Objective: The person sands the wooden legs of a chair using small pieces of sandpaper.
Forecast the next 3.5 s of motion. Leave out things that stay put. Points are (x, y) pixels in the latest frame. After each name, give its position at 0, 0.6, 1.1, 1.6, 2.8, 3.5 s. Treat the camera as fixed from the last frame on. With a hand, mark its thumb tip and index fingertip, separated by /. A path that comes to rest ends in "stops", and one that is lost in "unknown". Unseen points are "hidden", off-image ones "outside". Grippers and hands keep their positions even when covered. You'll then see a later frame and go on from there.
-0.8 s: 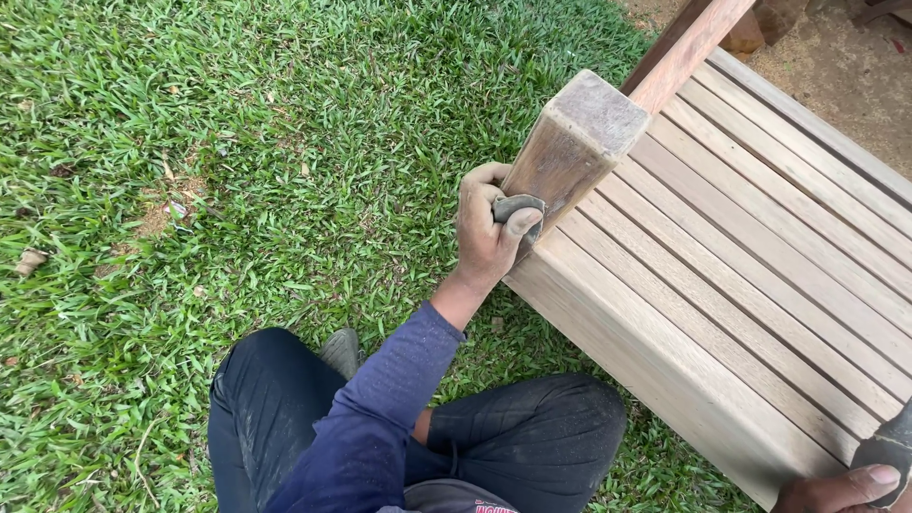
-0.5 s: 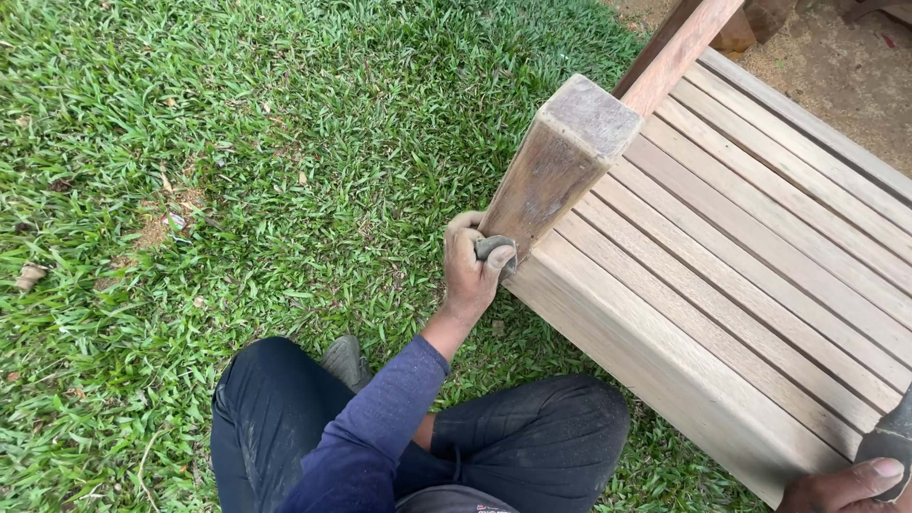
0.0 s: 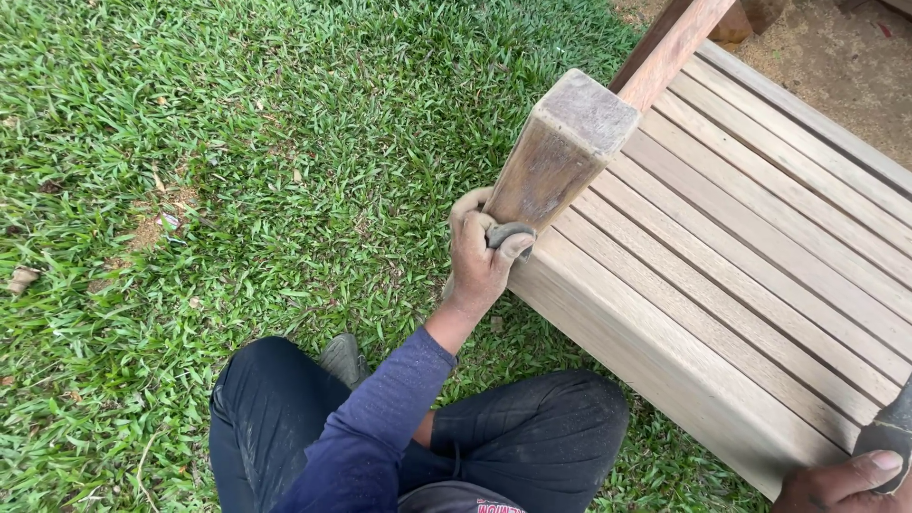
small folded gray sandpaper: (510, 235) (512, 222) (510, 227) (500, 236) (504, 225) (496, 250)
dark pointed scraper blade: (892, 430) (891, 430) (889, 432) (882, 428) (883, 433) (872, 431)
left hand: (532, 236)/(496, 226) (530, 224)/(501, 223) (529, 229)/(503, 228) (521, 234)/(494, 235) (520, 224)/(491, 228) (517, 240)/(486, 246)
right hand: (866, 468)/(899, 466) (876, 472)/(857, 465) (883, 466)/(858, 462) (876, 458)/(865, 462) (871, 473)/(875, 459) (861, 458)/(846, 463)

